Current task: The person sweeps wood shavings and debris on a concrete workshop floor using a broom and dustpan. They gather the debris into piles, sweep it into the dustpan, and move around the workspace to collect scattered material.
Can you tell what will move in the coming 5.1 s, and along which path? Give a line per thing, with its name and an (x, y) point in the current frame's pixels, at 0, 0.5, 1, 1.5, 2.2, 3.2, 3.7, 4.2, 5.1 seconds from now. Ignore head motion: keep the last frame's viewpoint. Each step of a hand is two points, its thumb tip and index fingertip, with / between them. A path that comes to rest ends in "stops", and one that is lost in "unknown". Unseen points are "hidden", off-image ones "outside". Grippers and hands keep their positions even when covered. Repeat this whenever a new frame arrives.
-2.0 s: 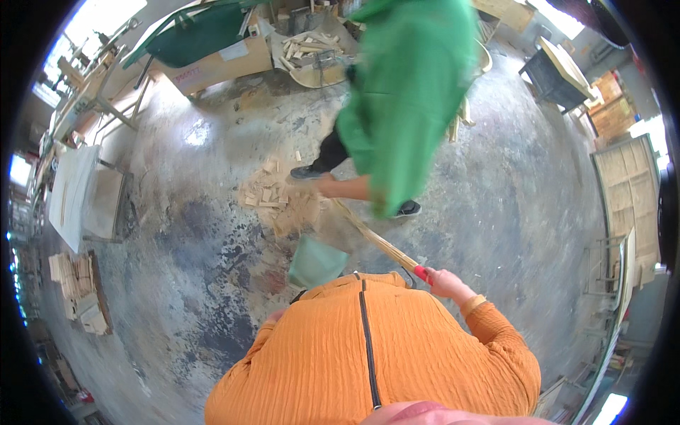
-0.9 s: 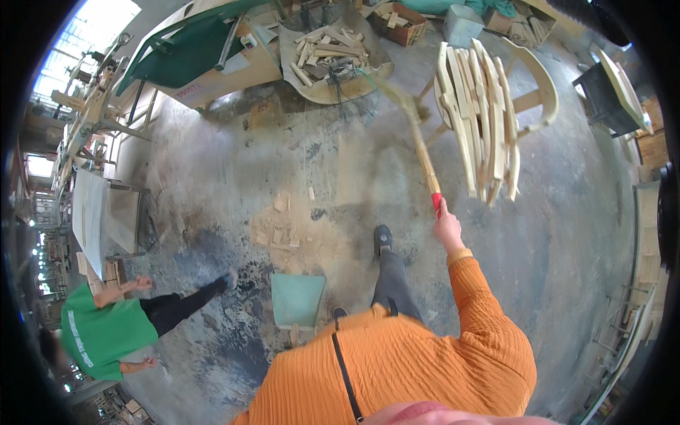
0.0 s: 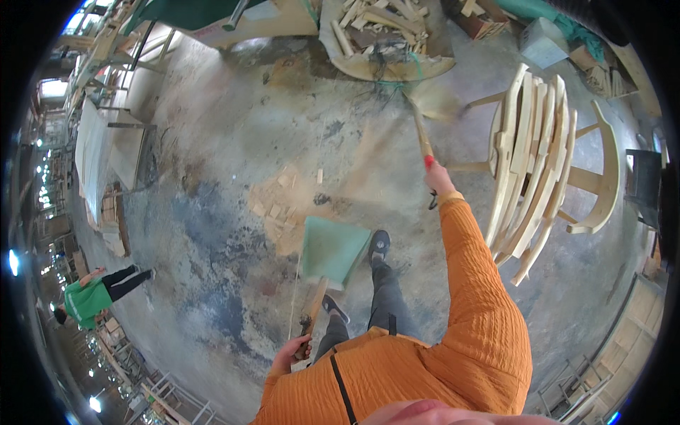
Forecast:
straw broom with red grip: (421, 127) (386, 201) (383, 206) (331, 260) (295, 278) (299, 307) (255, 286) (262, 200) (273, 180)
green dustpan with wooden handle: (331, 255) (302, 283) (298, 294) (287, 321) (289, 361) (315, 385) (308, 337) (304, 302) (298, 288)
left hand: (309, 335)/(311, 341) (304, 334)/(305, 341) (302, 345)/(301, 349) (295, 360)/(295, 357) (301, 394)/(307, 391) (330, 399)/(334, 396) (318, 350)/(320, 348) (323, 303)/(324, 302) (322, 311)/(322, 310)
right hand: (431, 174)/(433, 170) (472, 246)/(460, 226) (403, 249)/(409, 249) (405, 326)/(400, 300) (346, 302)/(348, 296) (341, 311)/(333, 301) (330, 315)/(322, 293) (339, 213)/(327, 194) (328, 191)/(322, 175)

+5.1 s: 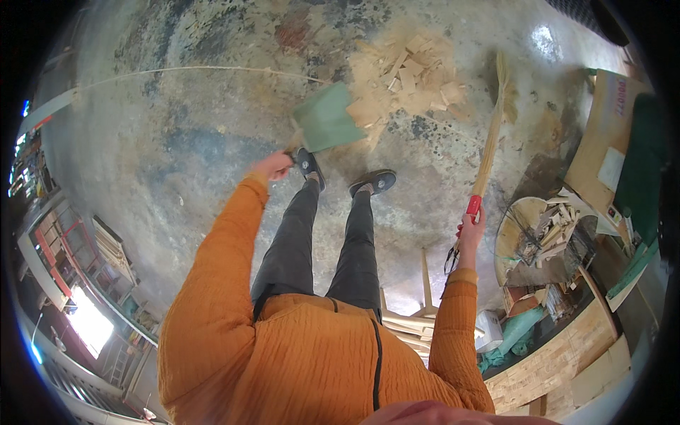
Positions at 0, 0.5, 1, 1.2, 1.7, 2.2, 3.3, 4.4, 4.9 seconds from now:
straw broom with red grip: (492, 138) (476, 74) (421, 102) (412, 122) (502, 128) (419, 138) (431, 256) (498, 360) (506, 342)
green dustpan with wooden handle: (325, 120) (374, 93) (365, 98) (363, 105) (355, 109) (356, 108) (365, 127) (582, 275) (586, 278)
pile of wood scraps and sawdust: (409, 74) (409, 74) (404, 90) (393, 96) (382, 100) (365, 98) (383, 107) (581, 246) (555, 255)
left hand: (295, 162)/(295, 158) (358, 138)/(353, 137) (354, 128)/(350, 126) (348, 137)/(345, 136) (329, 136)/(326, 137) (332, 135)/(330, 134) (304, 174)/(305, 170) (556, 282)/(560, 277) (556, 270)/(572, 271)
right hand: (467, 214)/(480, 205) (484, 130)/(487, 112) (482, 186)/(474, 150) (487, 219)/(480, 181) (508, 221)/(516, 195) (440, 227)/(447, 194) (363, 394)/(397, 378) (426, 381)/(439, 374) (463, 376)/(465, 367)

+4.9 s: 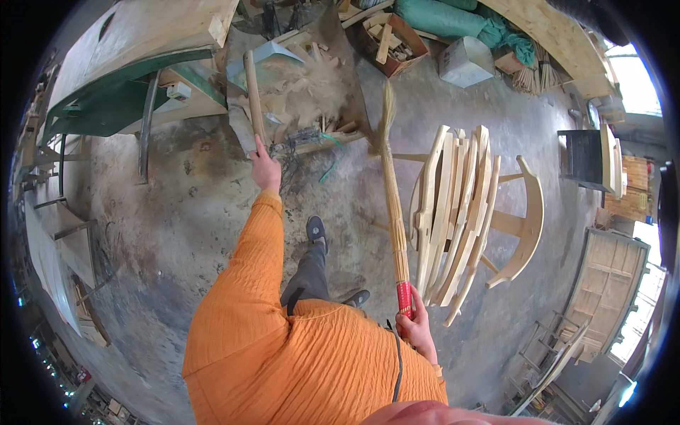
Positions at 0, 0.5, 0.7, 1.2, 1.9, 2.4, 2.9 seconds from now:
straw broom with red grip: (392, 193) (387, 165) (389, 164) (410, 163) (393, 144) (382, 145) (369, 148)
green dustpan with wooden handle: (260, 69) (263, 80) (260, 93) (241, 93) (264, 60) (264, 72) (265, 70)
left hand: (273, 160)/(256, 135) (263, 172)/(251, 146) (266, 173)/(251, 151) (261, 152)/(240, 141) (261, 102)/(259, 104) (269, 120)/(271, 124) (309, 107)/(309, 108)
right hand: (400, 318)/(411, 288) (399, 302)/(411, 270) (397, 302)/(411, 273) (412, 270)/(424, 246) (426, 209)/(421, 203) (403, 207)/(400, 208) (371, 212)/(371, 216)

